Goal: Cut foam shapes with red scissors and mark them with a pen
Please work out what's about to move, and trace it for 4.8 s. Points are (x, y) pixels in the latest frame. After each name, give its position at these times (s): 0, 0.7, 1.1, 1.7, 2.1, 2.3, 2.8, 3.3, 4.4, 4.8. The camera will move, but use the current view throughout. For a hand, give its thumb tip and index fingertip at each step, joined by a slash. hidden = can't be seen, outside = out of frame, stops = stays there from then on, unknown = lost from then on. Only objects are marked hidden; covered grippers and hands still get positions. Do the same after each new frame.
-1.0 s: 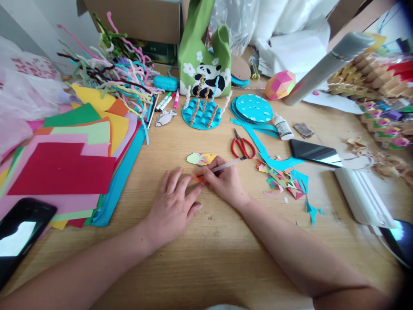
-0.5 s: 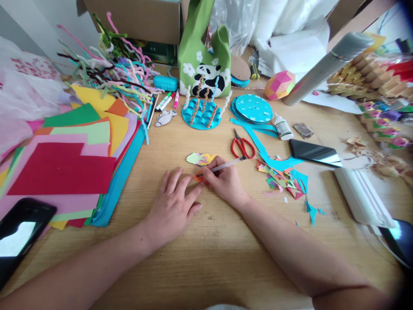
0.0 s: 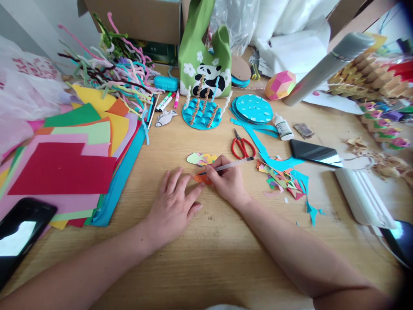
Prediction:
clear pen with black tip: (225, 166) (221, 167) (221, 167) (238, 169) (245, 168) (240, 173) (228, 185) (229, 186) (249, 155) (222, 144)
small orange foam cutout: (201, 178) (201, 178) (201, 178) (201, 178) (201, 178) (201, 178) (202, 181) (208, 183) (219, 146) (196, 140)
left hand: (199, 204)/(204, 186) (199, 204)/(204, 186) (199, 204)/(204, 186) (199, 204)/(204, 186) (197, 204)/(203, 188) (197, 204)/(202, 188) (197, 204)/(202, 189) (195, 192)/(203, 181) (190, 184)/(202, 174) (188, 183)/(198, 176)
right hand: (205, 168)/(213, 173) (203, 169)/(208, 174) (203, 170)/(208, 174) (228, 160)/(229, 167) (230, 153)/(223, 153) (226, 161)/(220, 159) (215, 175)/(214, 172) (223, 175)/(217, 170) (236, 145)/(235, 140) (212, 136)/(210, 132)

